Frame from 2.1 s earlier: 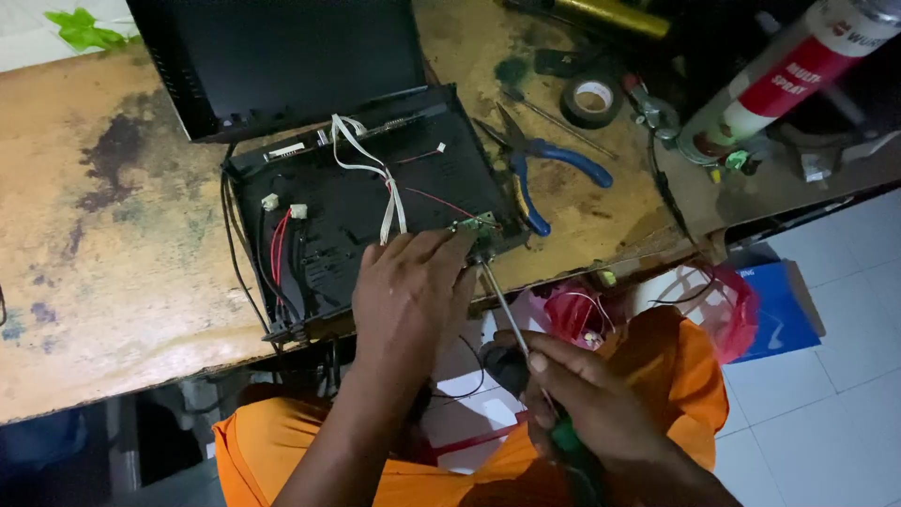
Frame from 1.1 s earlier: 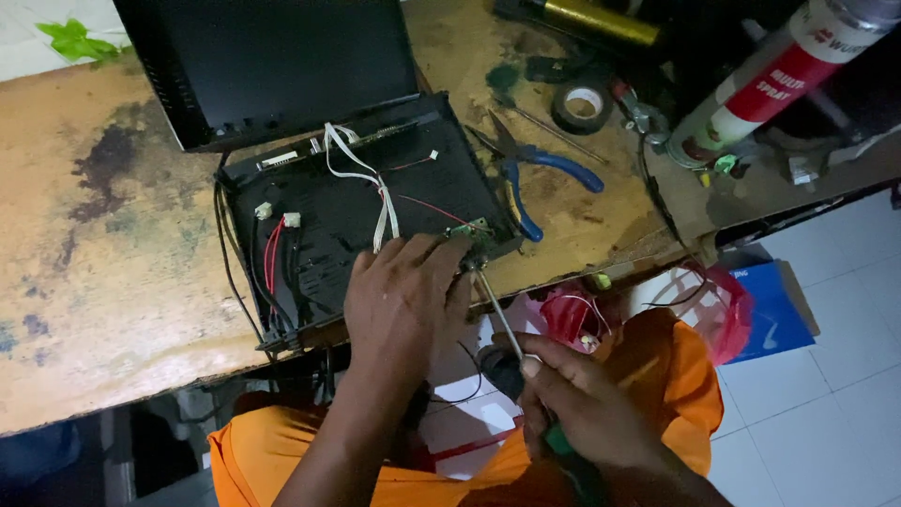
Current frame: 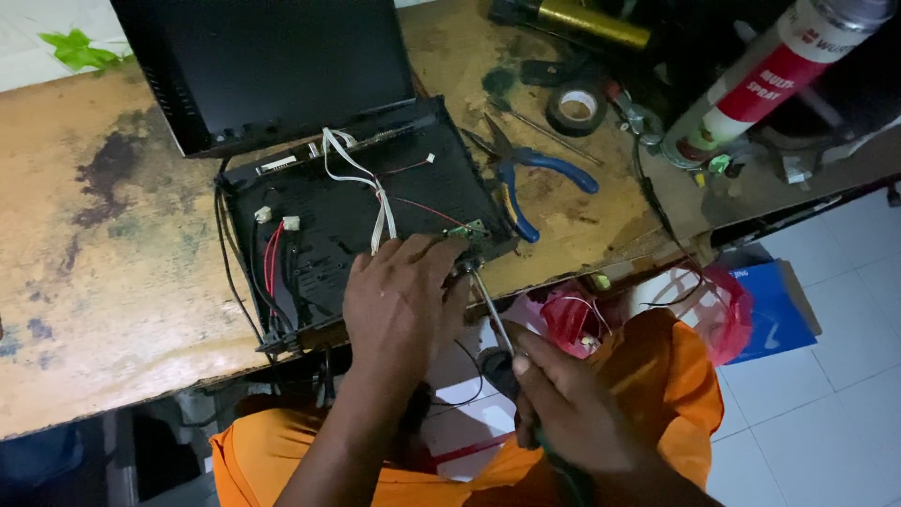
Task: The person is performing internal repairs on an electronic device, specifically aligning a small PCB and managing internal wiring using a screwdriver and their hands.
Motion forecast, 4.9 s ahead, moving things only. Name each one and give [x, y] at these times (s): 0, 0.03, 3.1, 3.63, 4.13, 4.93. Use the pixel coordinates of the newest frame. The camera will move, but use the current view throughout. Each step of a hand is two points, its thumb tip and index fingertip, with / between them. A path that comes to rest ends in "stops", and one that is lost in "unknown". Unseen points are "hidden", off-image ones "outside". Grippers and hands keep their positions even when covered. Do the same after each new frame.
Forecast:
green-handled screwdriver: [531, 400] [530, 400] [508, 402] stops
left hand: [463, 278]/[462, 238] [463, 278]/[462, 238] [257, 239]/[252, 246] [261, 230]/[253, 198] [247, 222]/[278, 169] [258, 210]/[278, 169]
right hand: [520, 362]/[496, 325] [520, 361]/[495, 327] [515, 441]/[496, 412] unknown

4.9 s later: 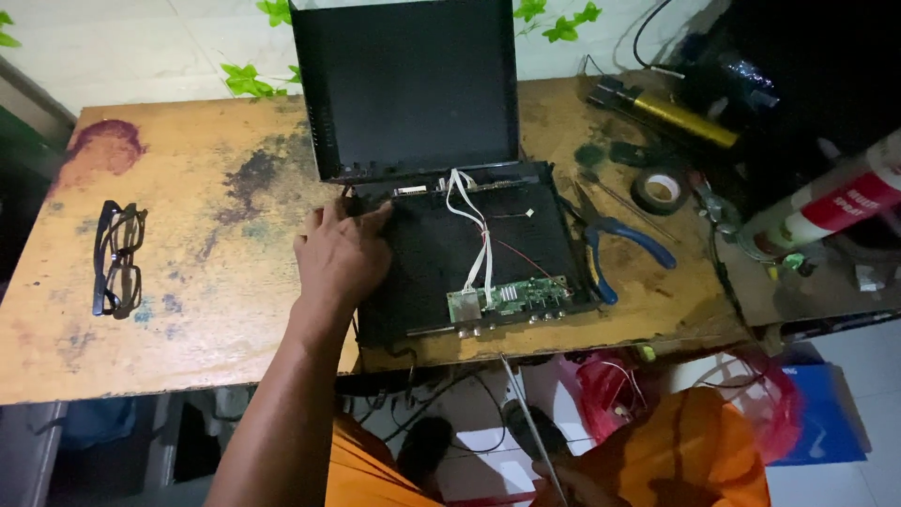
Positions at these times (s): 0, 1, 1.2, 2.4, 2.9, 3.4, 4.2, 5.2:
green-handled screwdriver: [545, 456] [548, 459] [545, 458] hidden hidden [640, 400] [670, 219] [655, 208]
left hand: [372, 235]/[391, 202] [402, 272]/[403, 255] [397, 272]/[398, 260] [407, 274]/[403, 254] [412, 284]/[404, 257] [384, 224]/[392, 208] [405, 201]/[403, 183] [399, 198]/[395, 182]
right hand: [546, 466]/[536, 466] [547, 497]/[539, 465] [546, 490]/[537, 468] unknown

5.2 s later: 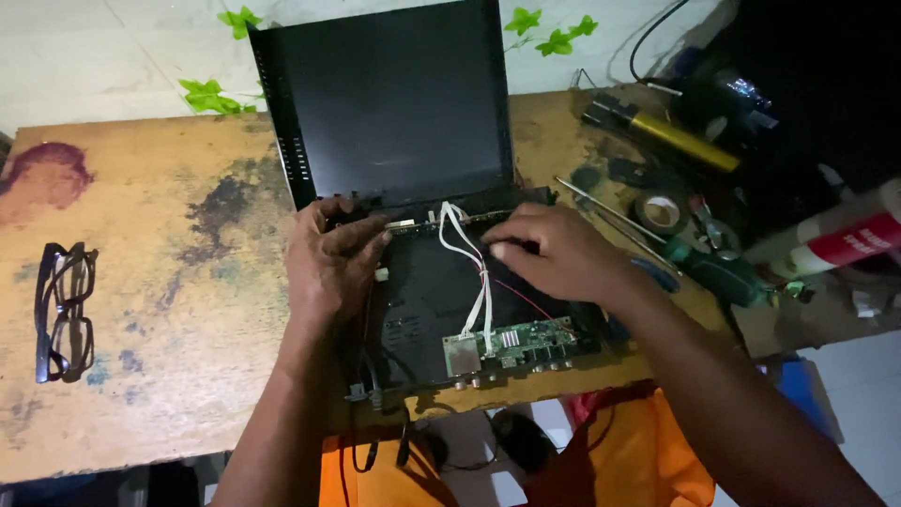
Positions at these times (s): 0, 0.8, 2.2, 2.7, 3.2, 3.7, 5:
narrow circuit board strip: [448, 220] [443, 212] [448, 251] [432, 253] [438, 246] [428, 248] [449, 240]
left hand: [385, 233]/[379, 214] [380, 234]/[381, 221] [407, 274]/[413, 246] [406, 270]/[396, 247] [396, 265]/[403, 238] [396, 266]/[401, 221] [400, 262]/[403, 238]
right hand: [494, 249]/[487, 238] [481, 203]/[470, 193] [474, 250]/[466, 220] [444, 275]/[424, 236] [474, 256]/[463, 229] [443, 237]/[434, 221] [619, 236]/[619, 218]

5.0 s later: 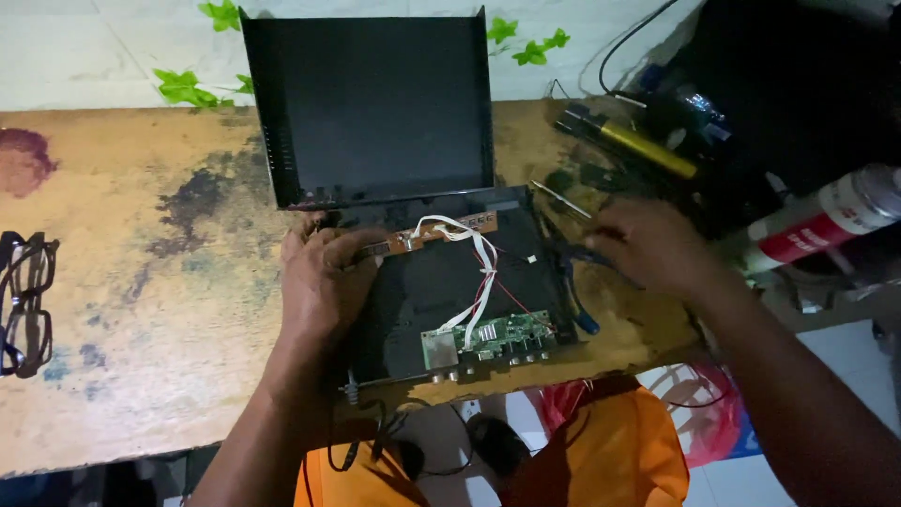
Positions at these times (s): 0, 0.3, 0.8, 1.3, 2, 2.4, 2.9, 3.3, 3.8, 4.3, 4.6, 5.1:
thin long-handled brush: hidden hidden hidden hidden hidden [440, 145] [417, 172] [410, 182] [386, 193] [402, 183] [385, 181] [393, 169]
right hand: [591, 234]/[591, 217] [594, 214]/[593, 195] [592, 226]/[605, 222] [587, 232]/[578, 218] [619, 156]/[619, 141] [437, 169]/[429, 171] [416, 196]/[408, 198] [411, 209]/[407, 211] [394, 218]/[395, 213] [406, 212]/[403, 206] [394, 212]/[397, 210] [403, 196]/[400, 196]

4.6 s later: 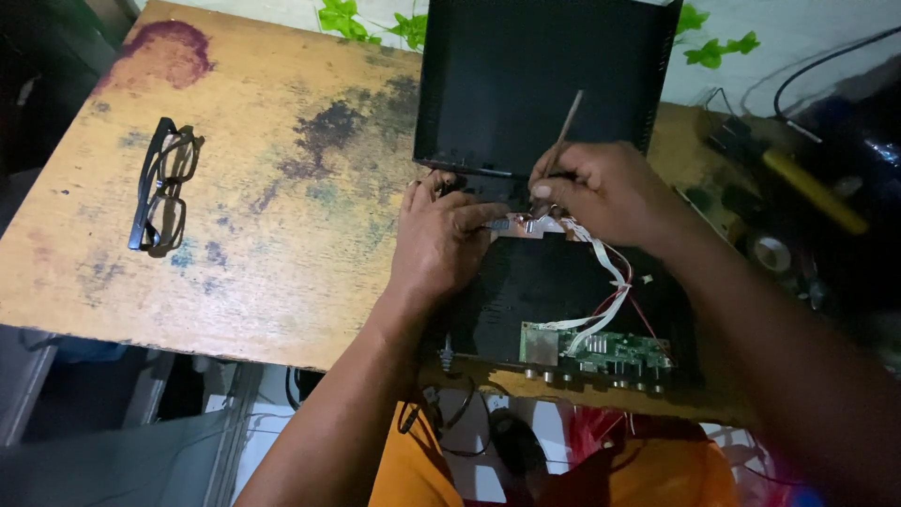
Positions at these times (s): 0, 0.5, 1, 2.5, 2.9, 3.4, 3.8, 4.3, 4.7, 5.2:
thin long-handled brush: [555, 155] [567, 145] [684, 171] [639, 221] [669, 208] [637, 215] [641, 223] [631, 229] [637, 221] [633, 226]
left hand: [489, 234]/[503, 211] [489, 235]/[504, 209] [486, 235]/[498, 213] [499, 229]/[482, 216] [488, 215]/[482, 214] [487, 217]/[481, 211] [488, 214]/[482, 207] stops
right hand: [535, 189]/[535, 188] [551, 175]/[545, 175] [640, 190]/[637, 189] [605, 226]/[599, 222] [633, 211]/[622, 213] [601, 224]/[592, 219] [603, 223]/[596, 217] [592, 229]/[585, 225] stops

